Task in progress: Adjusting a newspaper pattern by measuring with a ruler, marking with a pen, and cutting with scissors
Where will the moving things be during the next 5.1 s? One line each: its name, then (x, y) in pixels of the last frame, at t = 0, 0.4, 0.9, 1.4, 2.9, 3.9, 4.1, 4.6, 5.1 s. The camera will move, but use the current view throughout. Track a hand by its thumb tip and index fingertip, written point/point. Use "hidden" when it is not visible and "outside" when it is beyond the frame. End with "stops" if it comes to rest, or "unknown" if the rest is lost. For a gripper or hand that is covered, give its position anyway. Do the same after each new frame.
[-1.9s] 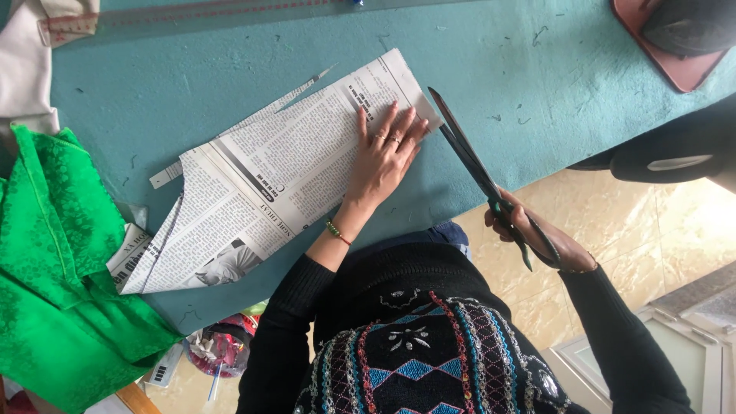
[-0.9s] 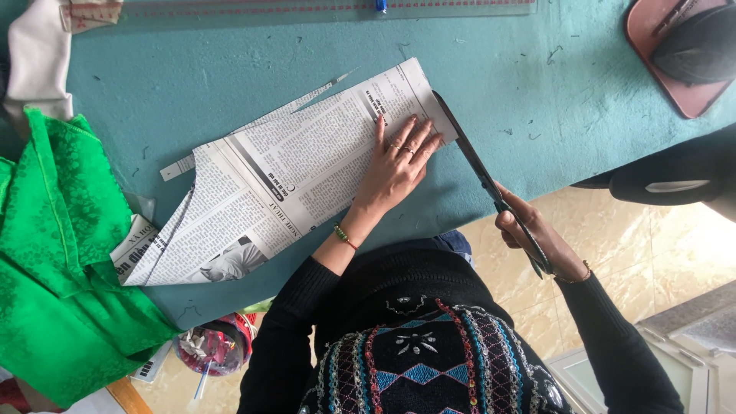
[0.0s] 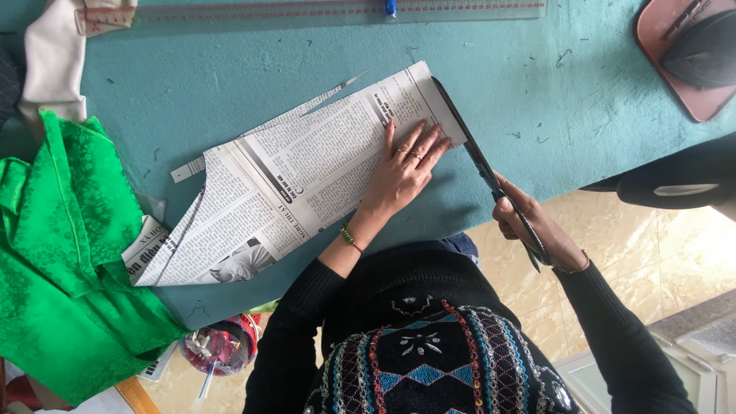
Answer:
large black tailor's scissors: (486, 173) (482, 159) (479, 156) (481, 150) (501, 95) (486, 10) stops
newspaper pattern piece: (301, 182) (301, 182) (301, 182) (301, 182) (249, 174) (206, 285) (208, 283) (217, 169) (314, 147)
long thin newspaper strip: (262, 125) (262, 125) (262, 125) (262, 125) (262, 125) (262, 125) (217, 164) (418, 18) outside
left hand: (432, 162)/(452, 141) (433, 162)/(454, 140) (433, 161)/(452, 140) (426, 158)/(441, 132) (176, 160)/(181, 156) (209, 330)/(206, 317) (209, 325)/(208, 309) (211, 252)/(214, 236) (261, 221)/(267, 195)
right hand: (499, 199)/(485, 170) (488, 183)/(479, 154) (488, 181)/(478, 152) (494, 175)/(481, 148) (508, 124)/(508, 78) (353, 108)/(340, 83) (312, 115)/(312, 103) (435, 73)/(418, 59) (450, 119)/(405, 110)

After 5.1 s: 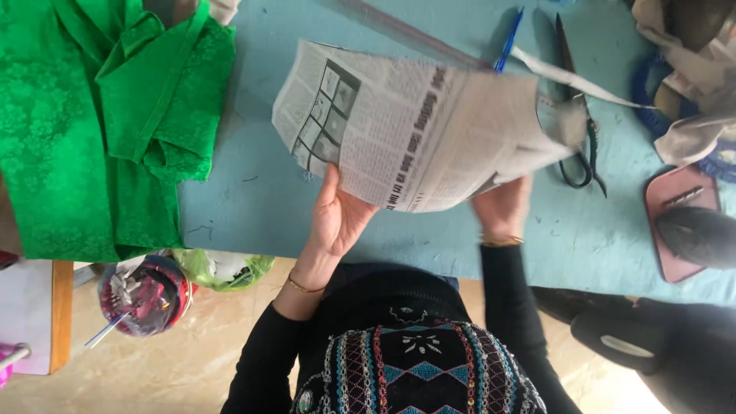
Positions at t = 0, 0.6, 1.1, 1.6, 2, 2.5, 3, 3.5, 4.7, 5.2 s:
newspaper pattern piece: (414, 132) (436, 175) (434, 173) (438, 176) (439, 180) (429, 178) stops
left hand: (337, 167)/(355, 149) (319, 177)/(283, 151) (397, 205)/(401, 172) (356, 182)/(357, 146) (410, 206)/(430, 181) (411, 204)/(429, 179) (411, 205)/(430, 180) (407, 203)/(417, 169) (404, 183)/(397, 154) (423, 158)/(413, 135)
right hand: (540, 157)/(499, 139) (590, 230)/(631, 249) (395, 205)/(404, 170) (450, 194)/(467, 164) (437, 182)/(461, 156) (443, 157)/(463, 142) (444, 158)/(470, 133) (445, 159)/(468, 132) (457, 171)/(481, 138) (555, 157)/(574, 130)

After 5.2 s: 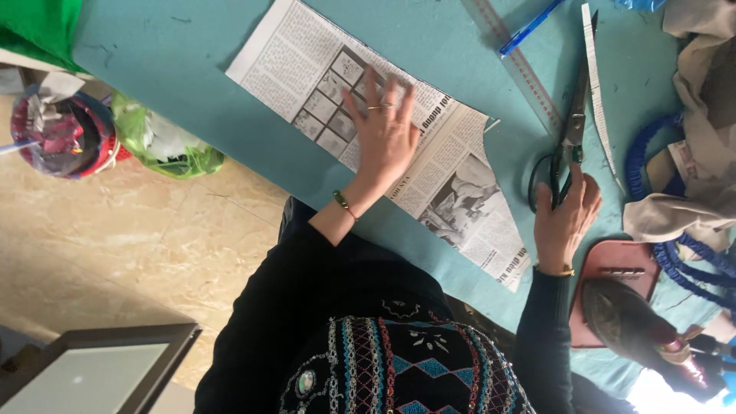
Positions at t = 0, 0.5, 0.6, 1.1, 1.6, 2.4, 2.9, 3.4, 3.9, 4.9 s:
large black tailor's scissors: (574, 132) (580, 127) (588, 126) (684, 220) (554, 202) (566, 195) (573, 190) (580, 194) (562, 156) (536, 137)
left hand: (413, 118)/(414, 85) (492, 163)/(501, 131) (502, 167)/(499, 124) (500, 130)/(463, 123) (473, 141)/(467, 129) (478, 156)/(479, 155) (489, 155)/(492, 149) (505, 181)/(491, 155) (507, 182)/(486, 155) (509, 187)/(486, 159)
right hand: (540, 183)/(572, 165) (551, 170)/(597, 141) (563, 176)/(599, 148) (671, 284)/(643, 240) (530, 229)/(544, 206) (548, 226)/(540, 208) (589, 209)/(549, 198) (608, 214)/(552, 196) (602, 167)/(554, 190) (562, 160)/(514, 138)

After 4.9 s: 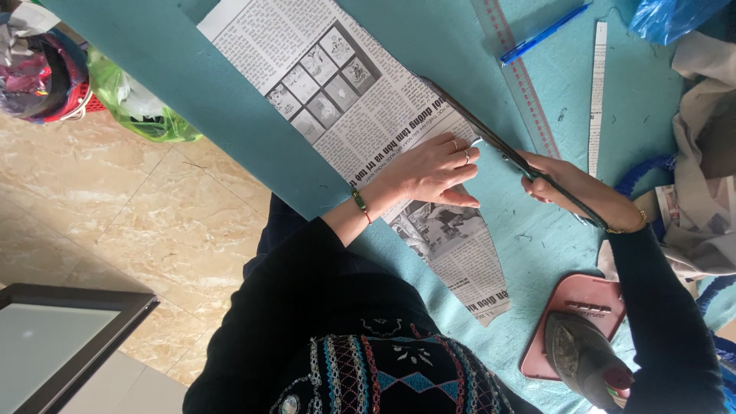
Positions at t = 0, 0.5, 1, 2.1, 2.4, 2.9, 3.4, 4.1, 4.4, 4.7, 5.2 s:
large black tailor's scissors: (515, 158) (511, 154) (490, 141) (475, 136) (472, 132) (450, 110) (446, 107) (448, 105) (429, 90) (426, 89) (417, 83)
left hand: (481, 206)/(462, 172) (482, 205)/(461, 173) (482, 208)/(458, 177) (480, 208)/(463, 176) (480, 208)/(461, 176) (477, 213)/(457, 184) (476, 213)/(458, 183) (475, 211)/(457, 183) (473, 215)/(455, 187) stops
right hand: (538, 186)/(496, 156) (531, 182)/(498, 155) (514, 169)/(475, 148) (485, 158)/(455, 136) (484, 153)/(454, 142) (462, 133)/(439, 115) (455, 136)/(438, 109) (457, 127)/(440, 107) (442, 120)/(427, 96) (438, 119)/(425, 96) (426, 112)/(415, 92)

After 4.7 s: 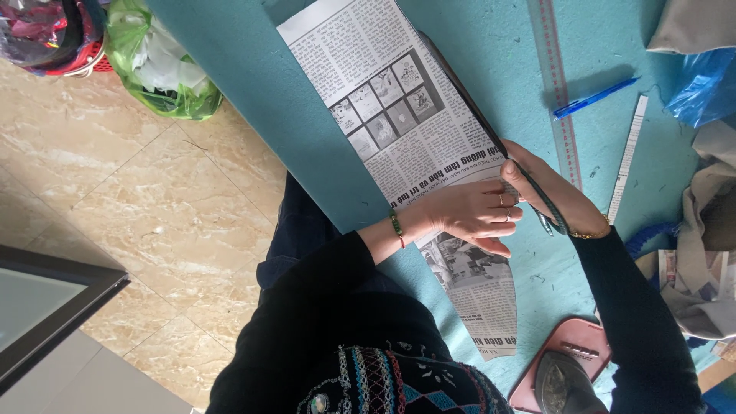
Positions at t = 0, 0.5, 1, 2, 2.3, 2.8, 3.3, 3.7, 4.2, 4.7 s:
large black tailor's scissors: (490, 132) (485, 126) (483, 125) (469, 106) (465, 100) (463, 99) (452, 85) (449, 79) (449, 80) (577, 121)
left hand: (512, 258)/(495, 227) (512, 258)/(494, 227) (512, 260)/(493, 230) (511, 262)/(493, 231) (511, 262)/(493, 231) (510, 263)/(491, 233) (508, 264)/(490, 234) (508, 263)/(491, 233) (510, 262)/(492, 233) (524, 232)/(516, 218)
right hand: (501, 164)/(482, 136) (494, 157)/(475, 131) (493, 148)/(470, 130) (487, 135)/(466, 125) (485, 127)/(463, 123) (483, 128)/(460, 120) (466, 110)/(446, 103) (459, 108)/(441, 103) (465, 104)/(446, 109) (560, 156)/(562, 122)

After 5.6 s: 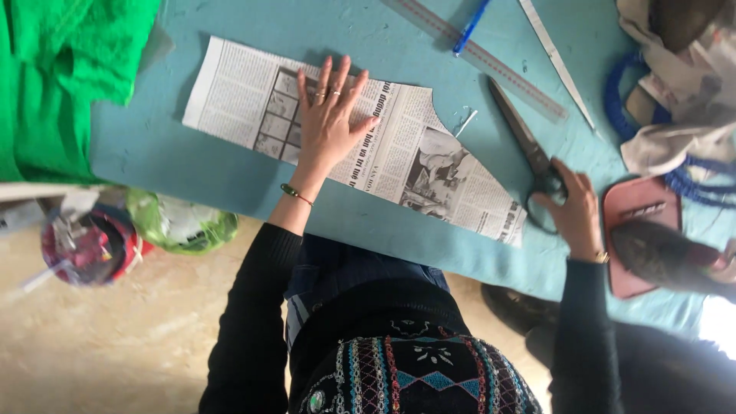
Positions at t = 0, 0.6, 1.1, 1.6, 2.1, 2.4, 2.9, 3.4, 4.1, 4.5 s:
large black tailor's scissors: (538, 161) (556, 137) stops
newspaper pattern piece: (362, 132) (368, 134) (370, 146) (371, 120) (373, 111) stops
clear ruler with red markings: (443, 29) (443, 29) (443, 29) (443, 29) (443, 29) outside outside (458, 158) (337, 119) (325, 111)
left hand: (379, 116)/(363, 67) (282, 76)/(265, 51) (331, 96)/(340, 77) (333, 75)/(329, 69) (372, 6)/outside outside outside (377, 55)/outside (284, 104)/(257, 92) (264, 99)/(237, 85)
right hand: (535, 198)/(554, 158) (541, 188)/(572, 169) (486, 232)/(524, 234) (485, 221)/(521, 218) (464, 183)/(481, 176) (458, 186)/(475, 176) (460, 179)/(493, 171) (470, 132)/(456, 133) (389, 163)/(393, 157) (416, 156)/(433, 138)

